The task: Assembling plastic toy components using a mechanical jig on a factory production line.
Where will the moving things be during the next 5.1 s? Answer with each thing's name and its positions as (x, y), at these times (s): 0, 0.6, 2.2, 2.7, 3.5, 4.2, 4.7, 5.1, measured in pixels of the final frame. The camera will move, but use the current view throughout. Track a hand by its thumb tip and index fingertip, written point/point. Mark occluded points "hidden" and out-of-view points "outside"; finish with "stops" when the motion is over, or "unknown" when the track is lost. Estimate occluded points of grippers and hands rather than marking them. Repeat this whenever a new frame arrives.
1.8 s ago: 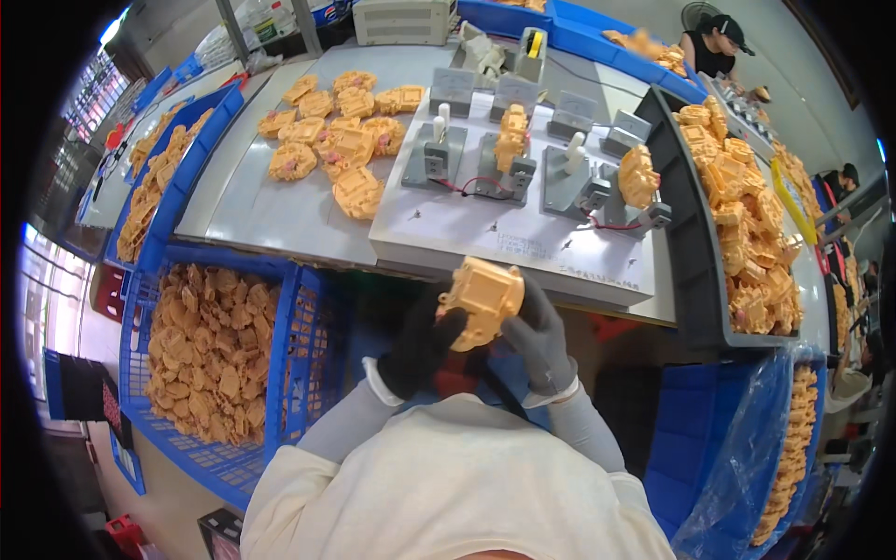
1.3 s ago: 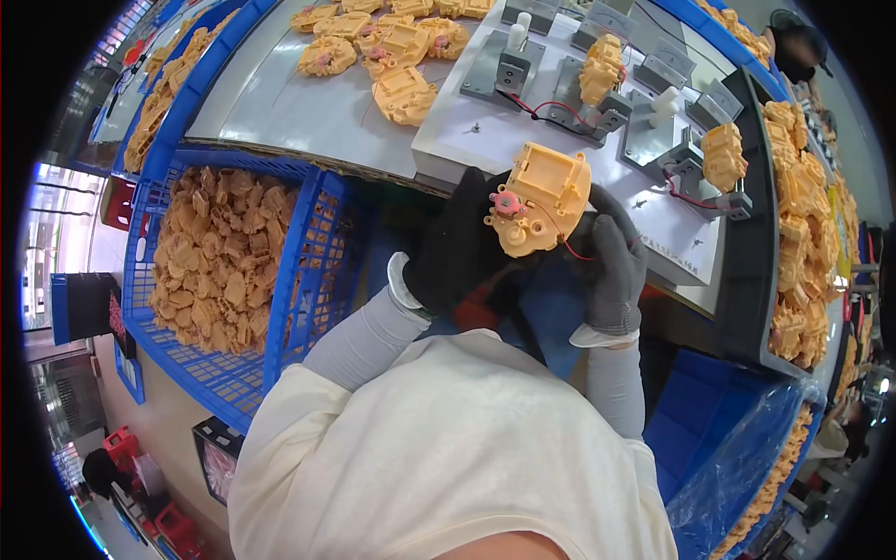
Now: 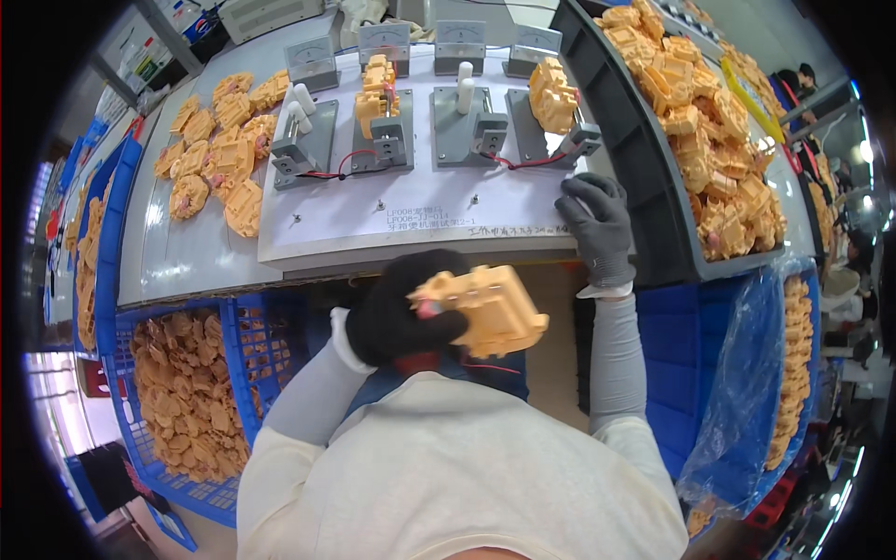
orange plastic toy gearbox: (483, 309) (609, 225) (533, 96) (605, 31) (575, 67) (551, 97) stops
left hand: (453, 328)/(460, 271) (594, 234)/(585, 203) (489, 84)/(512, 58) (619, 53)/(610, 22) (594, 75)/(568, 53) (599, 85)/(576, 33) (312, 243)/(304, 227) (259, 213)/(246, 212)
right hand: (564, 204)/(569, 185) (611, 145)/(614, 125) (785, 72)/(794, 58) (557, 149)/(578, 143) (561, 158)/(579, 153) (580, 175)/(603, 139) (586, 191)/(600, 166) (411, 259)/(402, 252)

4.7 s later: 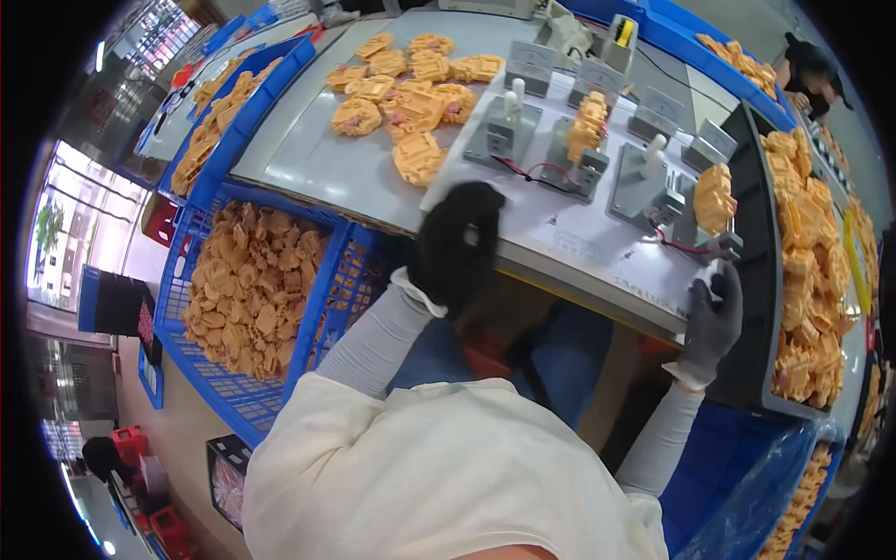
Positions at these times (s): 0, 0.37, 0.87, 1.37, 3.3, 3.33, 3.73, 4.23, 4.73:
orange plastic toy gearbox: (417, 158) (415, 146) (370, 153) (293, 186) (372, 148) (373, 146) (369, 146) (367, 138) (362, 135)
left hand: (489, 217)/(494, 200) (427, 166)/(414, 158) (403, 179)/(387, 154) (282, 201)/(285, 184) (387, 161)/(380, 157) (387, 160)/(382, 157) (357, 148)/(373, 150) (386, 150)/(375, 140) (343, 145)/(361, 136)
right hand: (707, 288)/(727, 272) (561, 275)/(562, 265) (548, 255)/(549, 241) (578, 228)/(586, 207) (721, 298)/(723, 291) (719, 296)/(722, 290) (710, 293)/(715, 287) (704, 288)/(705, 282) (704, 290)/(706, 282)

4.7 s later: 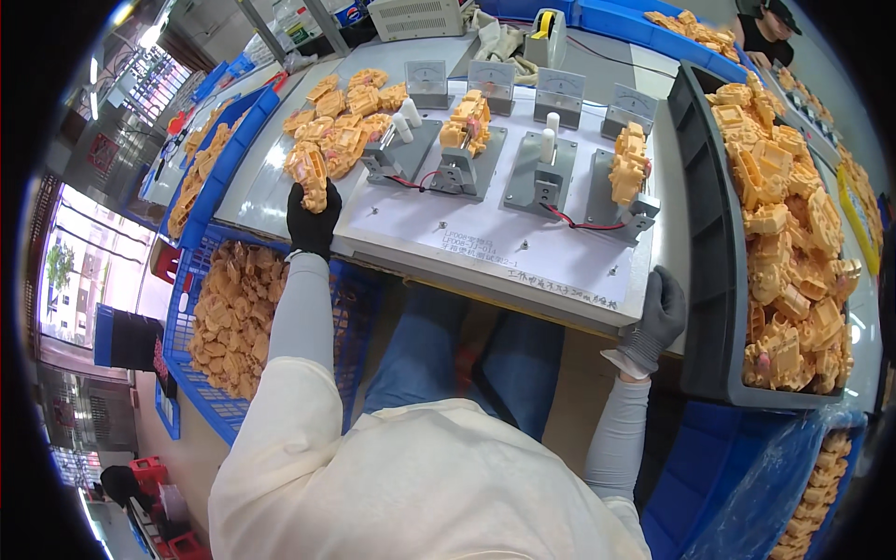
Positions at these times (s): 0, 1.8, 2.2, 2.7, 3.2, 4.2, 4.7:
orange plastic toy gearbox: (311, 175) (297, 219) (258, 200) (309, 231) (394, 239) (469, 231) (450, 231)
orange plastic toy gearbox: (466, 123) (466, 123) (466, 123) (466, 123) (466, 123) (473, 121) outside
left hand: (294, 186)/(313, 175) (293, 221)/(293, 225) (308, 223)/(301, 229) (280, 223)/(305, 205) (374, 251)/(396, 201) (461, 249)/(465, 188) (437, 246)/(454, 206)
right hand: (655, 277)/(658, 268) (367, 279)/(367, 254) (339, 300)/(342, 283) (442, 346)/(451, 340) (466, 245)/(468, 220) (447, 138)/(476, 105) (602, 3)/outside

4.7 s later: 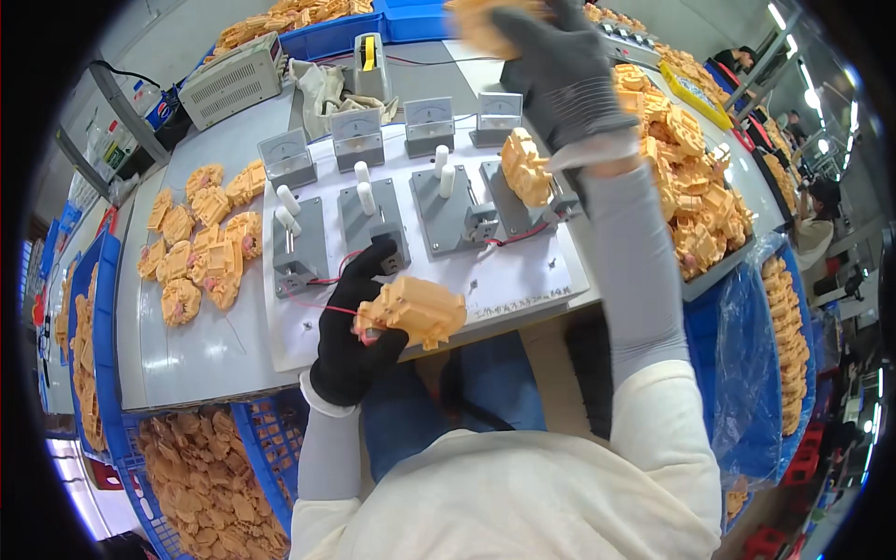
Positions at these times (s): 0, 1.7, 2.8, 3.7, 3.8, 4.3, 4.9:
orange plastic toy gearbox: (412, 312) (358, 147) (365, 192) stops
orange plastic toy gearbox: (220, 269) (220, 269) (220, 269) (200, 332) (194, 347) (170, 376) (221, 333)
left hand: (404, 332)/(397, 285) (378, 142)/(353, 120) (218, 320)/(203, 311) (200, 348)/(205, 327) (187, 358)/(201, 330) (167, 395)/(168, 343) (204, 343)/(219, 300)
right hand: (498, 25)/outside (383, 278)/(389, 258) (393, 289)/(388, 271) (392, 301)/(390, 287) (390, 303)/(389, 289) (410, 350)/(408, 340) (553, 260)/(552, 252)

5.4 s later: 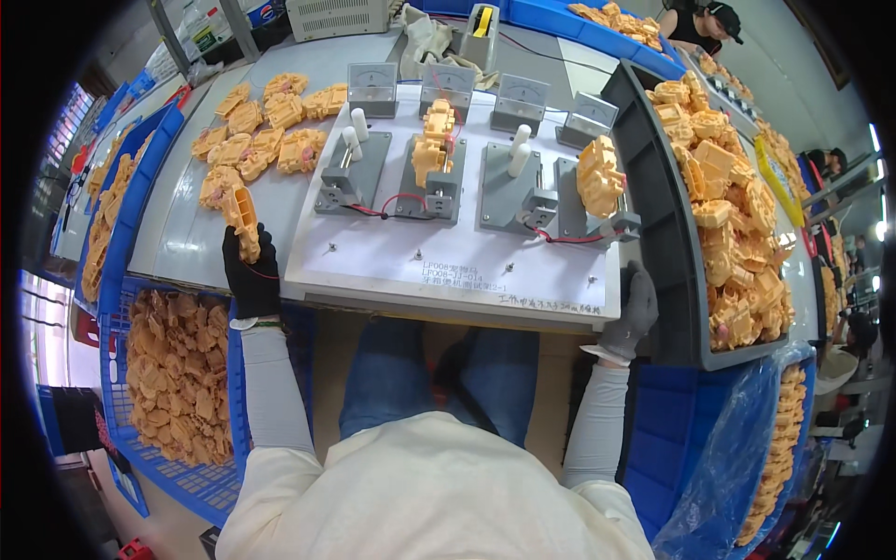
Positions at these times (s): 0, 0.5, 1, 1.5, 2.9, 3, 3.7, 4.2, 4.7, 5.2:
orange plastic toy gearbox: (599, 176) (599, 176) (599, 176) (599, 176) (599, 176) (599, 176) (599, 176) (599, 176) (613, 152) hidden
orange plastic toy gearbox: (242, 220) (243, 216) (244, 217) (244, 219) (235, 229) (229, 233) (520, 313) (628, 313) (623, 314) (614, 319)
left hand: (244, 232)/(244, 223) (244, 227)/(248, 230) (242, 227)/(244, 232) (236, 225)/(242, 230) (232, 232)/(239, 238) (223, 240)/(232, 245) (470, 334)/(498, 285) (608, 323)/(625, 282) (605, 322)/(615, 279) (586, 329)/(591, 283)
right hand: (638, 275)/(632, 263) (631, 272)/(624, 262) (631, 273)/(624, 263) (632, 273)/(625, 263) (631, 273)/(626, 262) (631, 273)/(625, 262) (591, 281)/(607, 252) (598, 285)/(614, 254) (609, 167)/(629, 122) (785, 257)/(798, 257)

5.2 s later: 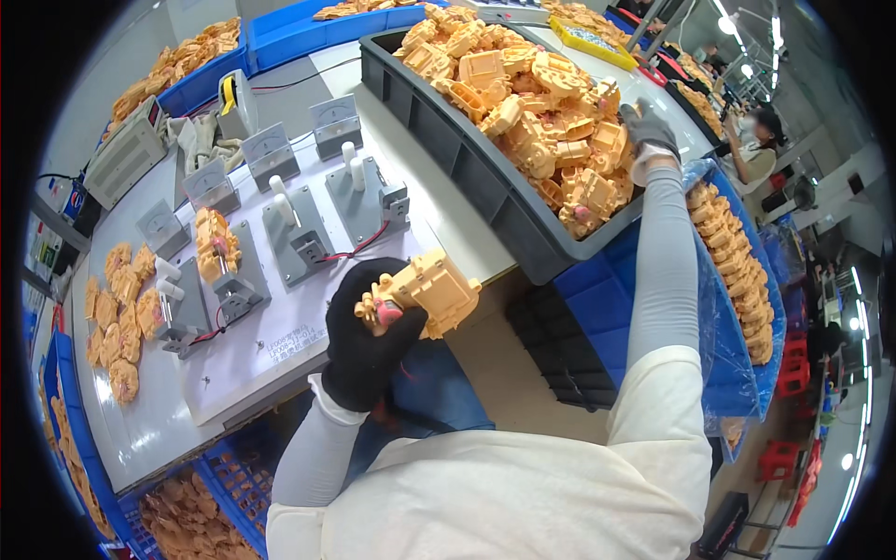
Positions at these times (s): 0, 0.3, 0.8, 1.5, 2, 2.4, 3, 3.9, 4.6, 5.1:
orange plastic toy gearbox: (421, 295) (336, 242) (324, 134) (370, 124) (359, 149) (352, 168) stops
orange plastic toy gearbox: (150, 314) (150, 314) (150, 314) (150, 314) (150, 314) (150, 314) (150, 314) (150, 314) (158, 308) (167, 375)
left hand: (413, 316)/(392, 273) (310, 259)/(306, 227) (334, 109)/(324, 93) (388, 128)/(371, 114) (392, 152)/(372, 151) (282, 128)/(266, 93) (311, 374)/(302, 356) (272, 336)/(262, 335) (161, 314)/(142, 303) (171, 383)/(159, 377)
right hand: (618, 102)/(634, 94) (615, 78)/(623, 59) (389, 211)/(394, 197) (399, 224)/(401, 215) (401, 222)/(404, 216) (427, 235)/(432, 198) (414, 240)/(414, 218) (475, 216)/(463, 206) (478, 217)/(468, 207) unknown

